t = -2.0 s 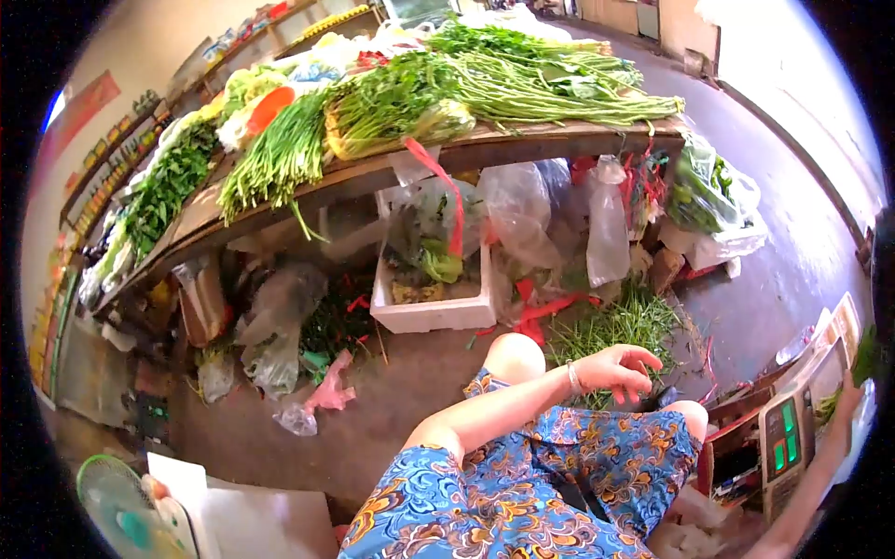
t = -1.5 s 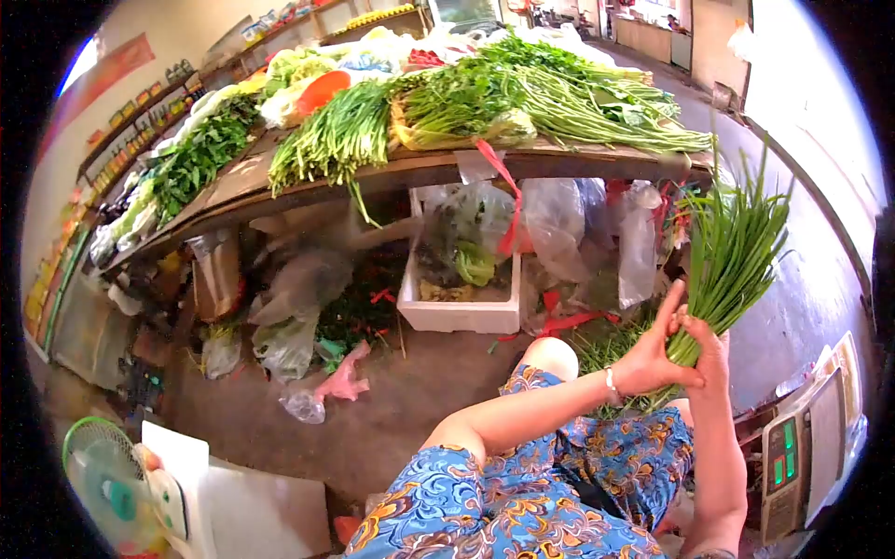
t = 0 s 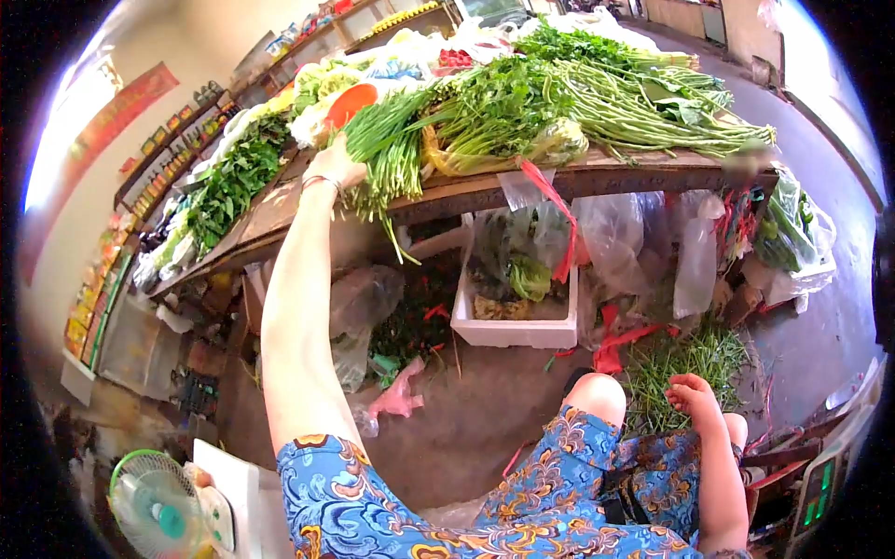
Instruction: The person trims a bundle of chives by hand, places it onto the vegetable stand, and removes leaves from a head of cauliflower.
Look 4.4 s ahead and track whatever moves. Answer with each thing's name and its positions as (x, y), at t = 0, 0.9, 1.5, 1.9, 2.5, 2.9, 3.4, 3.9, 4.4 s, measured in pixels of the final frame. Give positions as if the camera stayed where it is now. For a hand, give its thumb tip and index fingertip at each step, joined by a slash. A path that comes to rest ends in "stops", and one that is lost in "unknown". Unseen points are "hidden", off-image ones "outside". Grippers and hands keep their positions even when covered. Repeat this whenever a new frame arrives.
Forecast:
single green chive stalk: (396, 243) (396, 243) (396, 243) (396, 243) (407, 251) (414, 265) (336, 58) hidden hidden
left hand: (357, 169)/(339, 136) (371, 155)/(366, 122) (343, 114)/(337, 132) (326, 138)/(315, 137) (393, 229)/(402, 235) (416, 313)/(424, 316) (327, 118)/(317, 117) (432, 207)/(424, 164) (634, 406)/(647, 393)
right hand: (677, 386)/(672, 381) (674, 378)/(669, 372) (677, 377)/(671, 371) (681, 379)/(676, 373) (684, 385)/(679, 379) (682, 383)/(677, 377) (684, 384)/(680, 379) (697, 381)/(691, 373) (740, 394)/(739, 385)

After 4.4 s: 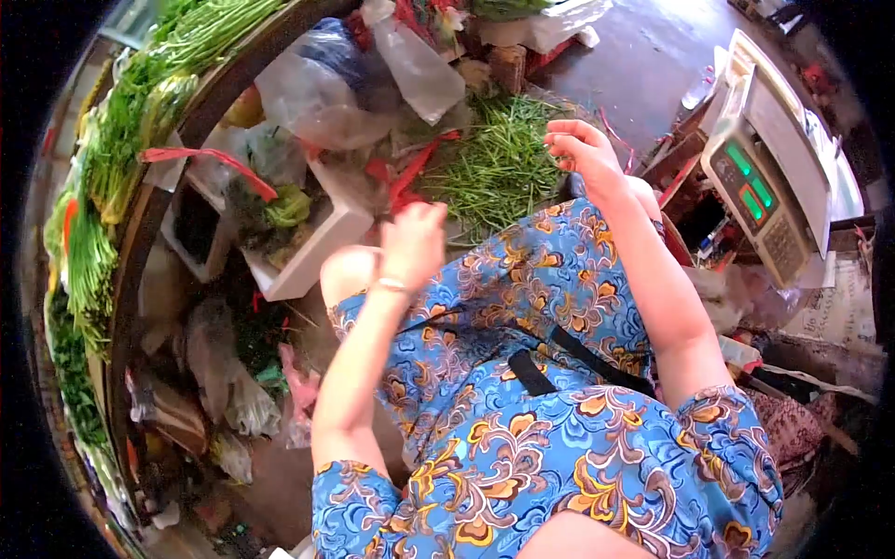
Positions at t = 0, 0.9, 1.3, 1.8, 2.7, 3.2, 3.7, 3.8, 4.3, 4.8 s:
left hand: (438, 237)/(441, 213) (532, 338)/(555, 315) (535, 329)/(554, 315) (532, 331)/(548, 308) (526, 327)/(528, 321) (537, 326)/(537, 323) (531, 328)/(540, 322) (531, 330)/(540, 323) (536, 313)/(537, 304) (540, 326)/(543, 319)
right hand: (556, 137)/(549, 128) (580, 158)/(568, 152) (589, 154)/(578, 148) (566, 163)/(556, 157) (514, 197)/(503, 185) (529, 190)/(522, 181) (520, 186)/(513, 180) (520, 186)/(513, 181) (515, 189)/(509, 183) (507, 196)/(500, 190)

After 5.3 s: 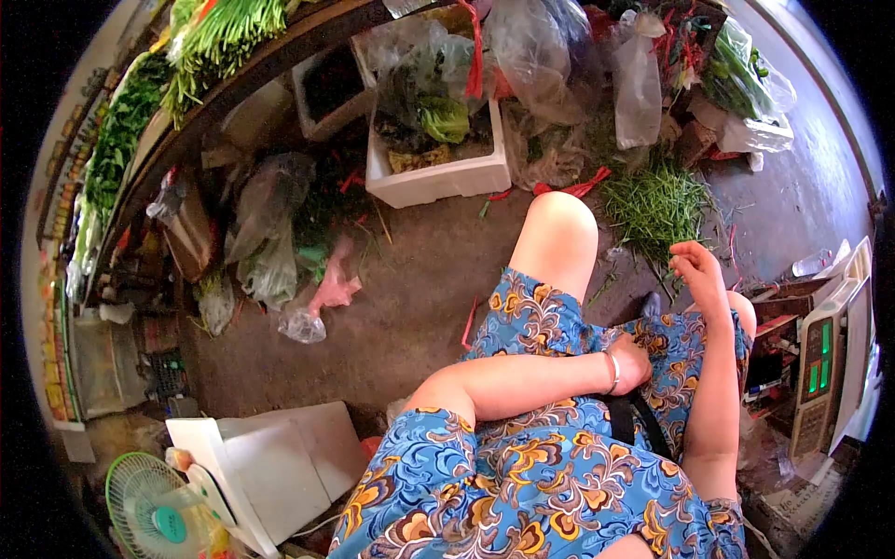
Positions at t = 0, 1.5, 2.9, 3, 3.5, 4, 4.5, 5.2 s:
small leafy green cabbage: (443, 120) (443, 120) (443, 120) (443, 120) (467, 120) (668, 132) (680, 167) (698, 179)
left hand: (629, 379)/(633, 376) (423, 176)/(417, 174) (513, 128)/(502, 103) (465, 126)/(448, 103) (464, 133)/(455, 123) (697, 166)/(673, 108) (684, 100)/(671, 122) (710, 126)/(695, 141)
right hand: (677, 260)/(673, 252) (688, 180)/(685, 177) (692, 182)/(690, 186) (690, 183)/(688, 186) (680, 174)/(675, 173) (717, 115)/(666, 115) (704, 140)/(670, 119) (713, 172)/(690, 139)

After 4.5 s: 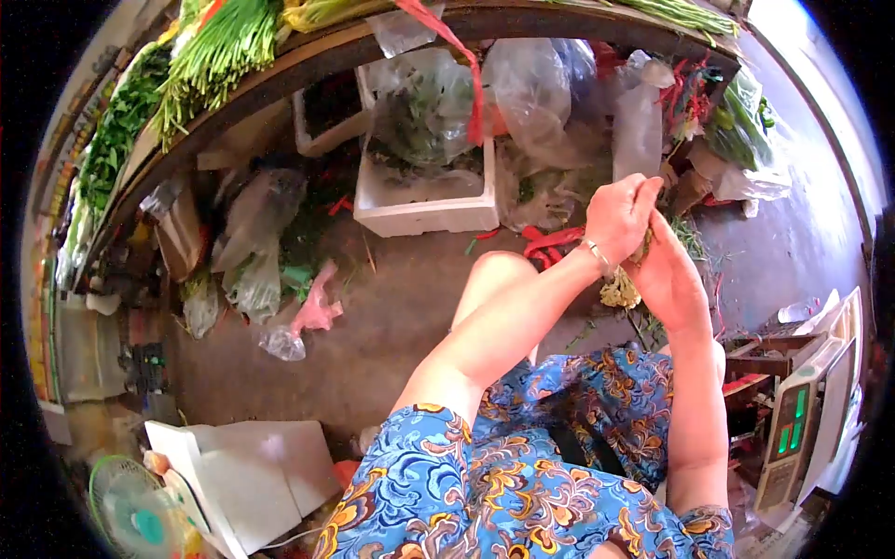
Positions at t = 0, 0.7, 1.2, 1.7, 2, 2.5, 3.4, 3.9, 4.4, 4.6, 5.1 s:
small leafy green cabbage: (643, 246) (660, 258) (658, 256) (621, 233) (628, 238) (638, 246) (591, 244) (552, 225) (565, 230) (547, 253) (537, 233)
left hand: (659, 178)/(644, 198) (683, 204)/(667, 218) (677, 208)/(657, 215) (683, 257)/(672, 251) (684, 237)/(664, 240) (632, 169)/(650, 188) (649, 190)/(652, 199) (635, 171)/(635, 194) (657, 180)/(658, 205) (662, 197)/(654, 221) (647, 185)/(654, 215)
right hand: (669, 225)/(642, 195) (674, 256)/(660, 216) (670, 253)/(655, 219) (649, 282)/(642, 253) (646, 274)/(637, 260) (689, 245)/(687, 196) (640, 265)/(664, 195) (743, 234)/(712, 199) (719, 229)/(690, 198) (687, 240)/(685, 196) (665, 244)/(678, 204)

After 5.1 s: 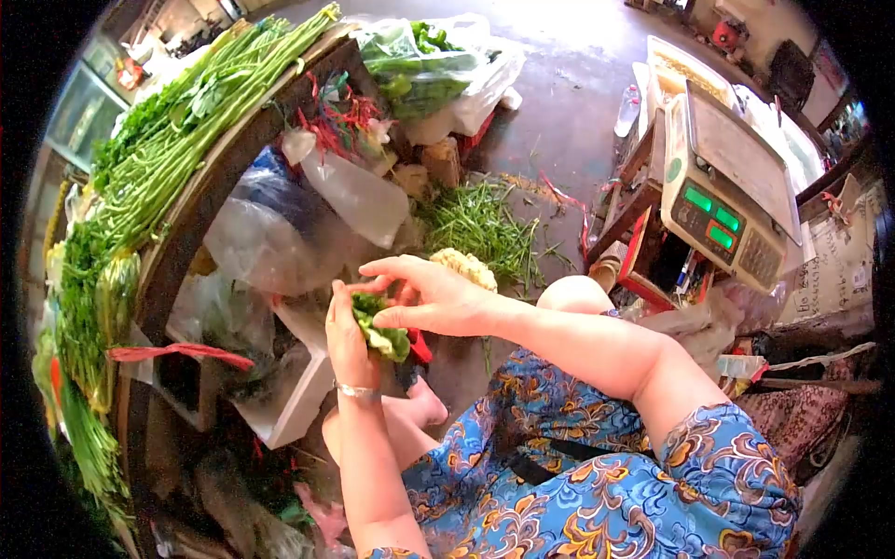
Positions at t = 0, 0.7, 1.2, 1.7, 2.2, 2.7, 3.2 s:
small leafy green cabbage: (380, 327) (463, 238) stops
twisted red plastic bag: (418, 342) (418, 342) (418, 342) (418, 342) (406, 309) (300, 283) (280, 274)
left hand: (336, 281)/(370, 287) (301, 290)/(322, 270) (334, 283)/(335, 272) (409, 353)/(386, 321) (420, 350)/(407, 314) (325, 313)/(315, 304) (338, 309)/(322, 295)
right hand: (381, 321)/(367, 265) (452, 223)/(456, 174) (421, 281)/(407, 259) (494, 224)/(476, 205) (529, 302)/(522, 300) (518, 285)/(513, 283) (531, 226)/(549, 216)

